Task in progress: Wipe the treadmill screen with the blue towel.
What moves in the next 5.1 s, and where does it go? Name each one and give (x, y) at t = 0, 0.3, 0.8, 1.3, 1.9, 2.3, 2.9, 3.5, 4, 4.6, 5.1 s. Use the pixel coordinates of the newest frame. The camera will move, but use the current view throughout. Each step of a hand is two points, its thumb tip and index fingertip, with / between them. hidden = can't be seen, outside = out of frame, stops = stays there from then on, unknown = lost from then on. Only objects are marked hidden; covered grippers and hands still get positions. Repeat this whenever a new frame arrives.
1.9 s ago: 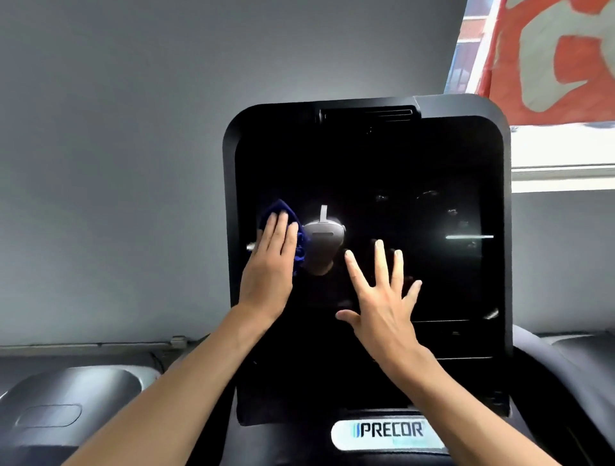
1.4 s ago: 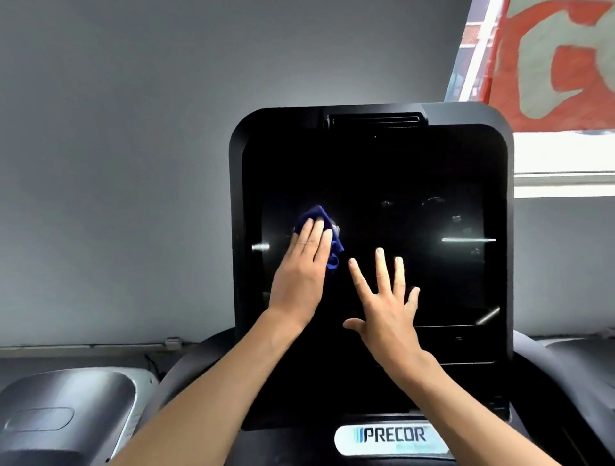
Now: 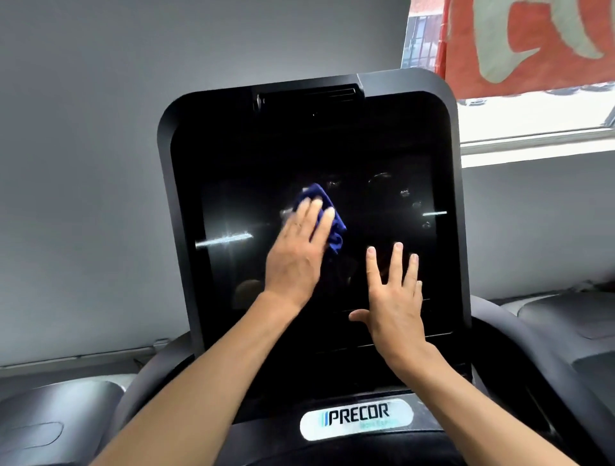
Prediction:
blue towel: (322, 213) (293, 211) (300, 214) (310, 209) (360, 197) (367, 202) (382, 202) (382, 169) (400, 224) (439, 219) (435, 211)
left hand: (318, 240)/(322, 208) (292, 237)/(293, 205) (294, 239)/(298, 208) (306, 234)/(310, 203) (354, 226)/(361, 191) (361, 229)/(368, 195) (373, 232)/(383, 198) (374, 193)/(377, 158) (386, 248)/(402, 218) (431, 248)/(443, 222) (423, 236)/(439, 213)
right hand: (351, 314)/(375, 247) (352, 314)/(376, 249) (352, 318)/(377, 255) (351, 318)/(378, 255) (377, 319)/(409, 261) (380, 317)/(421, 262) (386, 326)/(423, 272) (386, 322)/(423, 269) (402, 326)/(429, 275) (417, 333)/(441, 291) (423, 329)/(441, 288)

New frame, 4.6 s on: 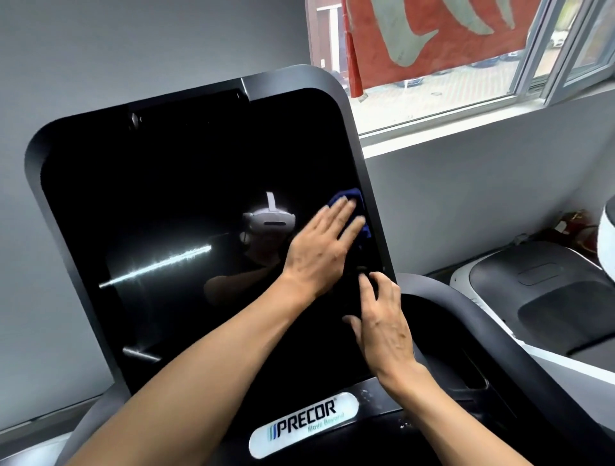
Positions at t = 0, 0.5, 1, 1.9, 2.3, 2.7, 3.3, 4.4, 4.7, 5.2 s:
blue towel: (350, 210) (345, 203) (340, 210) (315, 165) (327, 179) (304, 189) (314, 155) (286, 148) (255, 180) (232, 185)
left hand: (347, 241)/(354, 213) (337, 230)/(349, 204) (328, 233)/(342, 211) (284, 297)/(252, 222) (285, 296)/(252, 222) (283, 297)/(251, 223) (283, 298)/(250, 224) (282, 297)/(249, 224) (282, 298)/(252, 226) (255, 295)/(183, 236)
right hand: (350, 325)/(365, 279) (355, 320)/(365, 277) (349, 323)/(363, 277) (294, 184)/(307, 154) (312, 199)/(324, 172) (291, 222)/(292, 190) (302, 170)/(311, 144) (275, 168)/(279, 133) (256, 210)/(246, 181) (236, 220)/(221, 182)

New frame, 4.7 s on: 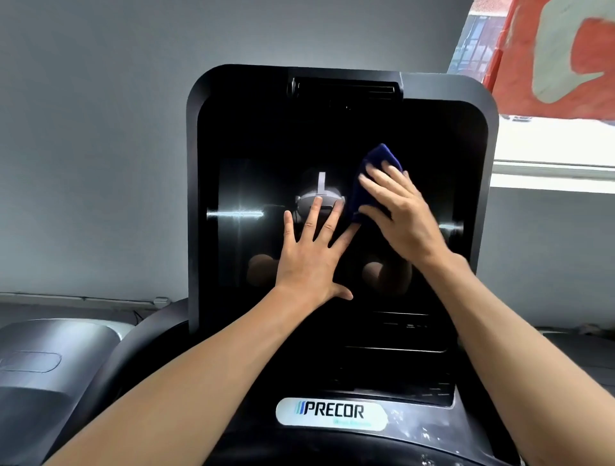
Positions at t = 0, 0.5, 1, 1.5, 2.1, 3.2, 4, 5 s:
blue towel: (376, 176) (353, 173) (326, 167) (312, 162) (285, 178) (254, 130) (281, 160) (253, 156)
left hand: (355, 294)/(354, 217) (333, 282)/(292, 205) (333, 280)/(294, 206) (329, 280)/(293, 207) (265, 290)/(208, 216) (266, 290)/(200, 219) (251, 298)/(197, 222) (233, 309)/(194, 238)
right hand: (364, 204)/(365, 173) (343, 207)/(343, 167) (314, 204)/(315, 166) (305, 198)/(304, 159) (274, 218)/(271, 178) (238, 162)/(246, 122) (273, 198)/(275, 155) (240, 190)/(247, 148)

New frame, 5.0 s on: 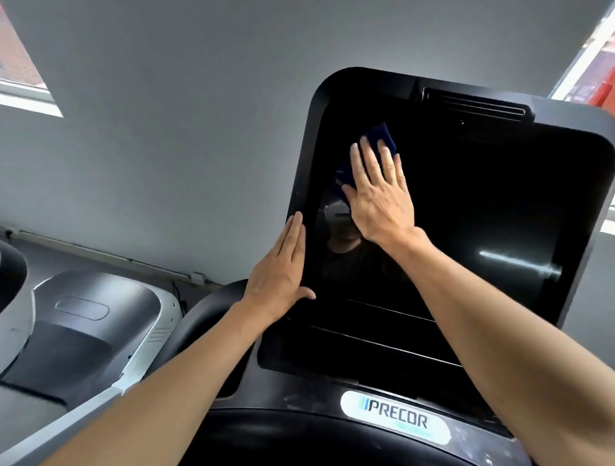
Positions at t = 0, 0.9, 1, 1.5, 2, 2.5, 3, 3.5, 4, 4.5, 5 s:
blue towel: (368, 156) (322, 298) (354, 316) (319, 292) (441, 333) (378, 178) (338, 138) (315, 239) (267, 299) (267, 294) (273, 289)
left hand: (321, 296)/(299, 223) (270, 338)/(281, 289) (266, 341)/(281, 288) (279, 336)/(288, 288) (323, 338)/(329, 294) (288, 318)/(286, 273) (279, 321)/(286, 272) (239, 357)/(255, 314) (233, 348)/(230, 307) (263, 311)/(255, 289) (282, 303)/(262, 285)
right hand: (348, 186)/(363, 147) (324, 328)/(315, 297) (363, 345)/(348, 314) (316, 327)/(307, 295) (428, 363)/(436, 328) (359, 208)/(372, 171) (328, 168)/(329, 130) (324, 263)/(306, 238) (277, 330)/(263, 315) (283, 318)/(275, 302) (305, 285)/(319, 233)

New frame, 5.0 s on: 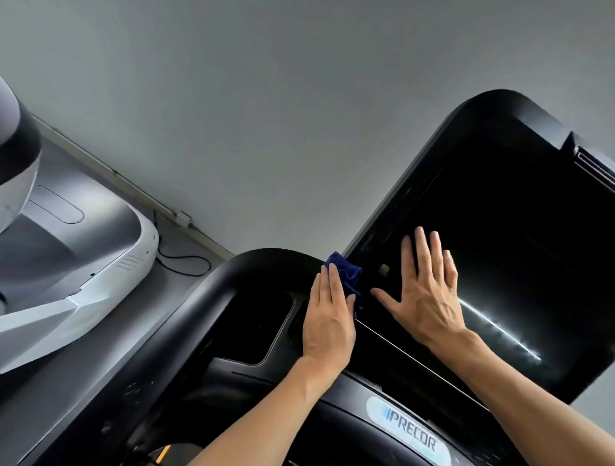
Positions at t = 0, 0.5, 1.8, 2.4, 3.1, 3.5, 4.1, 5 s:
blue towel: (343, 277) (358, 239) (364, 247) (355, 245) (379, 217) (382, 219) (400, 197) (430, 168)
left hand: (351, 295)/(330, 268) (360, 254)/(354, 229) (362, 252)/(368, 238) (361, 252)/(355, 230) (396, 240)/(385, 213) (383, 229)/(375, 199) (400, 203)/(395, 177) (432, 171)/(425, 142)
right hand: (378, 285)/(412, 240) (375, 285)/(409, 242) (412, 238)/(454, 209) (412, 237)/(455, 208) (412, 237)/(455, 209) (412, 237)/(455, 209) (414, 237)/(455, 209) (432, 229)/(491, 173)

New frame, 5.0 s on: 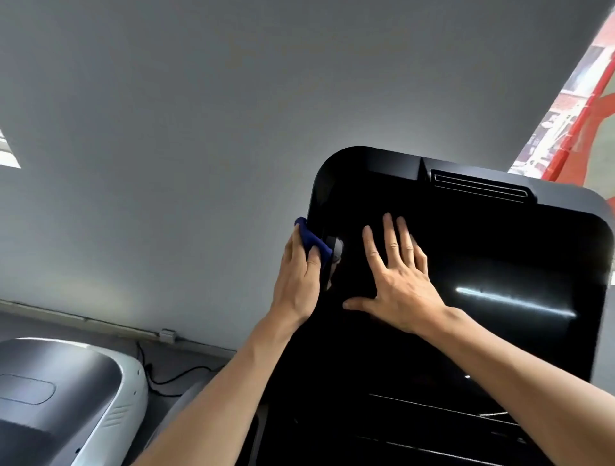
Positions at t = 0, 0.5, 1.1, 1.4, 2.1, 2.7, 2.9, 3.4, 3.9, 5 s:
blue towel: (313, 242) (318, 217) (334, 162) (346, 161) (333, 179) (396, 159) (396, 167) (420, 155) (450, 174) (492, 175)
left hand: (314, 246)/(299, 219) (320, 223)/(306, 193) (335, 201)/(341, 158) (336, 201)/(356, 155) (327, 216)/(336, 177) (400, 208)/(412, 164) (396, 208)/(405, 169) (421, 181)/(426, 149) (465, 206)/(446, 170) (487, 216)/(496, 174)
right hand: (340, 301)/(369, 224) (341, 299)/(371, 223) (357, 298)/(376, 226) (388, 269)/(421, 218) (390, 272)/(424, 219) (393, 268)/(426, 218) (395, 273)/(429, 218) (396, 277)/(427, 216) (442, 262)/(504, 229) (485, 288)/(521, 237)

